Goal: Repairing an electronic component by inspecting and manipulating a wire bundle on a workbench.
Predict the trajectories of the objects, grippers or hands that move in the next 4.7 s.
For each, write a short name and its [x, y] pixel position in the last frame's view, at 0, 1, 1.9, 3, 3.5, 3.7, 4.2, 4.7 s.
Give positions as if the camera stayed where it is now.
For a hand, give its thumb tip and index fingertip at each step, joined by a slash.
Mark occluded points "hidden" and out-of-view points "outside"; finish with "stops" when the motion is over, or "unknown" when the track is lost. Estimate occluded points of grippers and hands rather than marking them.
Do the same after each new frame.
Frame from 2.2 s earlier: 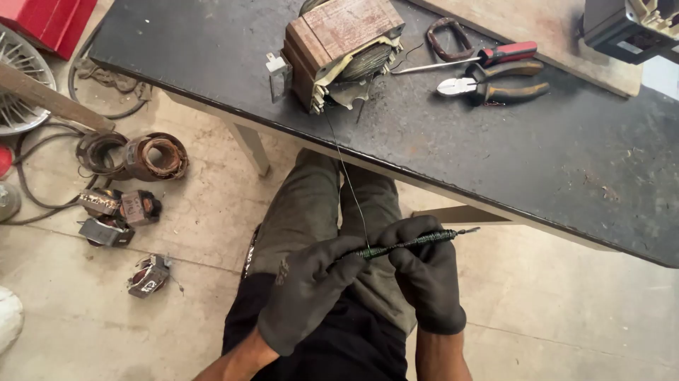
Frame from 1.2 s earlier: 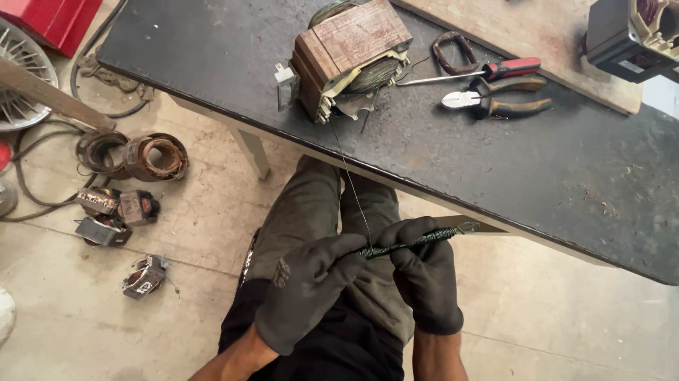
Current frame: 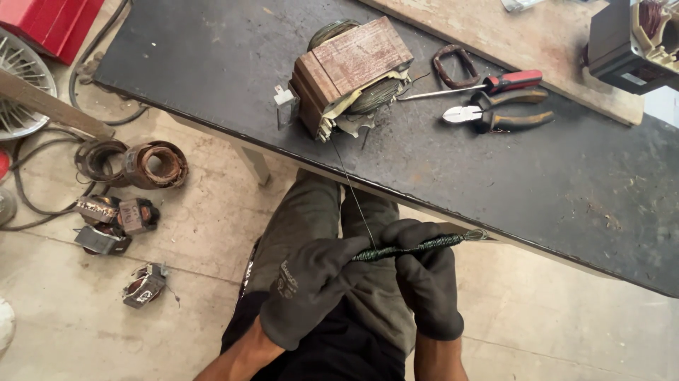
dark green wound wire bundle: [414, 248] [406, 237] [400, 226] [393, 212] [392, 206] [388, 203] [385, 193] [381, 185]
left hand: [359, 269]/[366, 240] [359, 253]/[369, 230] [345, 246]/[350, 224] [338, 230]/[331, 240] [341, 230]/[349, 207] [340, 223]/[345, 202] [334, 214]/[335, 192] [335, 214]/[336, 190]
right hand: [406, 259]/[404, 246] [399, 246]/[403, 234] [388, 235]/[398, 224] [384, 224]/[393, 204] [381, 213]/[386, 203] [382, 209]/[390, 199] [381, 205]/[388, 182] [376, 190]/[376, 180]

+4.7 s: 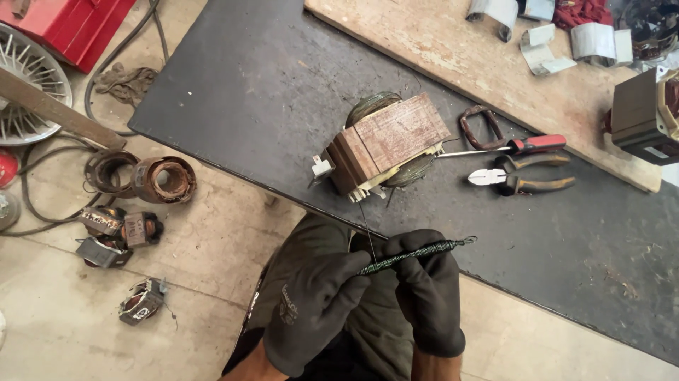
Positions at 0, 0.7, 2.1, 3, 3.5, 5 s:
dark green wound wire bundle: [412, 255] [405, 249] [413, 244] [404, 232] [400, 224] [415, 234]
left hand: [364, 282]/[366, 256] [356, 269]/[358, 246] [367, 263]/[370, 240] [358, 246]/[360, 229] [352, 243]/[352, 228] [357, 240]/[361, 244]
right hand: [407, 261]/[405, 246] [405, 259]/[401, 233] [403, 244]/[410, 239] [400, 235]/[398, 225] [395, 227]/[395, 215] [382, 255]/[387, 234]

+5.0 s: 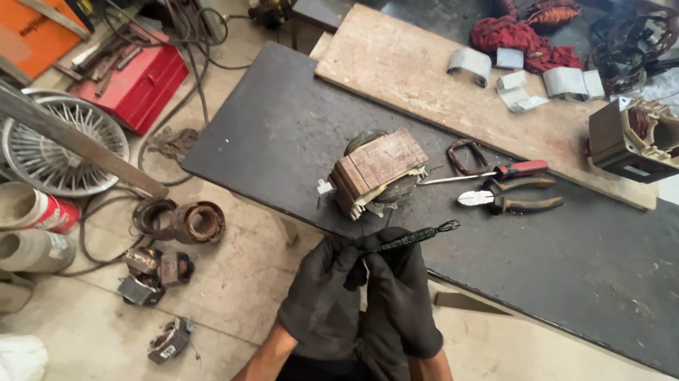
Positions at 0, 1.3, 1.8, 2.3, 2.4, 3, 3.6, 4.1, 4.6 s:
dark green wound wire bundle: [403, 241] [465, 212] [428, 193] [540, 237] [582, 280] outside outside outside outside
rusty motor stator with green windings: [380, 171] [380, 171] [380, 171] [380, 171] [380, 179] [376, 177] [370, 210] stops
left hand: [355, 249]/[360, 255] [320, 239]/[318, 217] [327, 199]/[325, 176] [338, 178]/[333, 151] [378, 225]/[341, 176] [381, 220]/[329, 174] [338, 294]/[297, 252] outside outside
right hand: [374, 257]/[379, 241] [440, 224]/[449, 205] [404, 217]/[407, 200] [518, 239]/[519, 229] [556, 284]/[560, 274] outside outside outside outside

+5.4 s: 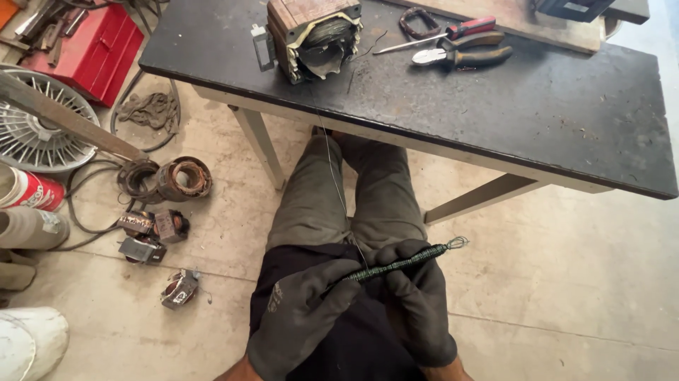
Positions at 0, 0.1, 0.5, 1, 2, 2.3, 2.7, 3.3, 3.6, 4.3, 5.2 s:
dark green wound wire bundle: [397, 265] [398, 264] [398, 256] [395, 256] [386, 241] [376, 237] [375, 234] [378, 231] [379, 228] [385, 219] [385, 202]
left hand: [356, 288]/[358, 265] [357, 285]/[361, 265] [354, 286]/[348, 261] [348, 269]/[356, 257] [342, 262]/[349, 249] [342, 266]/[345, 245] [342, 265]/[343, 239] [335, 249]/[344, 232] [334, 250]/[339, 229] [336, 230]/[347, 220] [345, 224]/[348, 207]
right hand: [392, 274]/[400, 255] [393, 272]/[403, 256] [391, 260]/[398, 244] [391, 262]/[397, 243] [381, 246]/[386, 217] [379, 238]/[383, 216] [374, 237]/[379, 223] [375, 233]/[382, 215] [374, 231]/[381, 213] [374, 219]/[383, 208] [381, 197]/[377, 198]

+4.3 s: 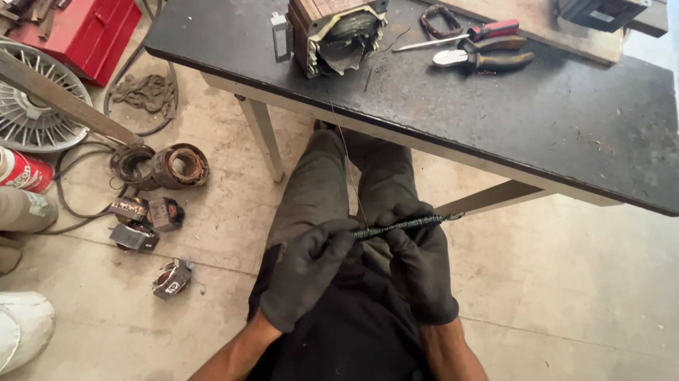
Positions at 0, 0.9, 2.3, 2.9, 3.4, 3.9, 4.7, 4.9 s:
dark green wound wire bundle: [399, 225] [403, 209] [396, 188] [396, 177] [392, 169] [392, 159] [390, 149] [390, 157]
left hand: [350, 235]/[359, 224] [361, 230]/[363, 213] [354, 205]/[356, 190] [354, 202]/[356, 185] [354, 207]/[351, 182] [351, 188]/[357, 178] [352, 177]/[353, 171] [350, 173]/[355, 169]
right hand: [387, 224]/[397, 213] [401, 205]/[394, 204] [393, 185]/[397, 185] [391, 176]/[393, 174] [386, 160]/[393, 167] [385, 151]/[383, 154] [383, 126]/[387, 136] [387, 156]/[392, 150]

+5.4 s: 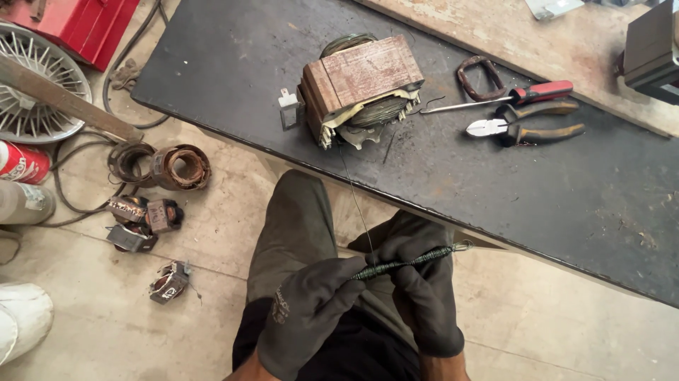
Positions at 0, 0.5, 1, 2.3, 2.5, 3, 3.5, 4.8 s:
dark green wound wire bundle: [405, 264] [405, 259] [402, 252] [405, 230] [406, 228] [404, 225] [401, 218] [394, 197]
left hand: [357, 289]/[352, 260] [356, 270]/[359, 252] [353, 273]/[353, 249] [365, 256]/[363, 234] [361, 245]/[365, 232] [353, 237]/[359, 223] [354, 244]/[357, 220] [346, 222]/[351, 202]
right hand: [404, 270]/[406, 261] [401, 262]/[410, 255] [398, 259]/[404, 249] [395, 234]/[398, 222] [397, 233]/[397, 228] [394, 232]/[400, 215] [395, 222]/[392, 214] [386, 203]/[389, 188]

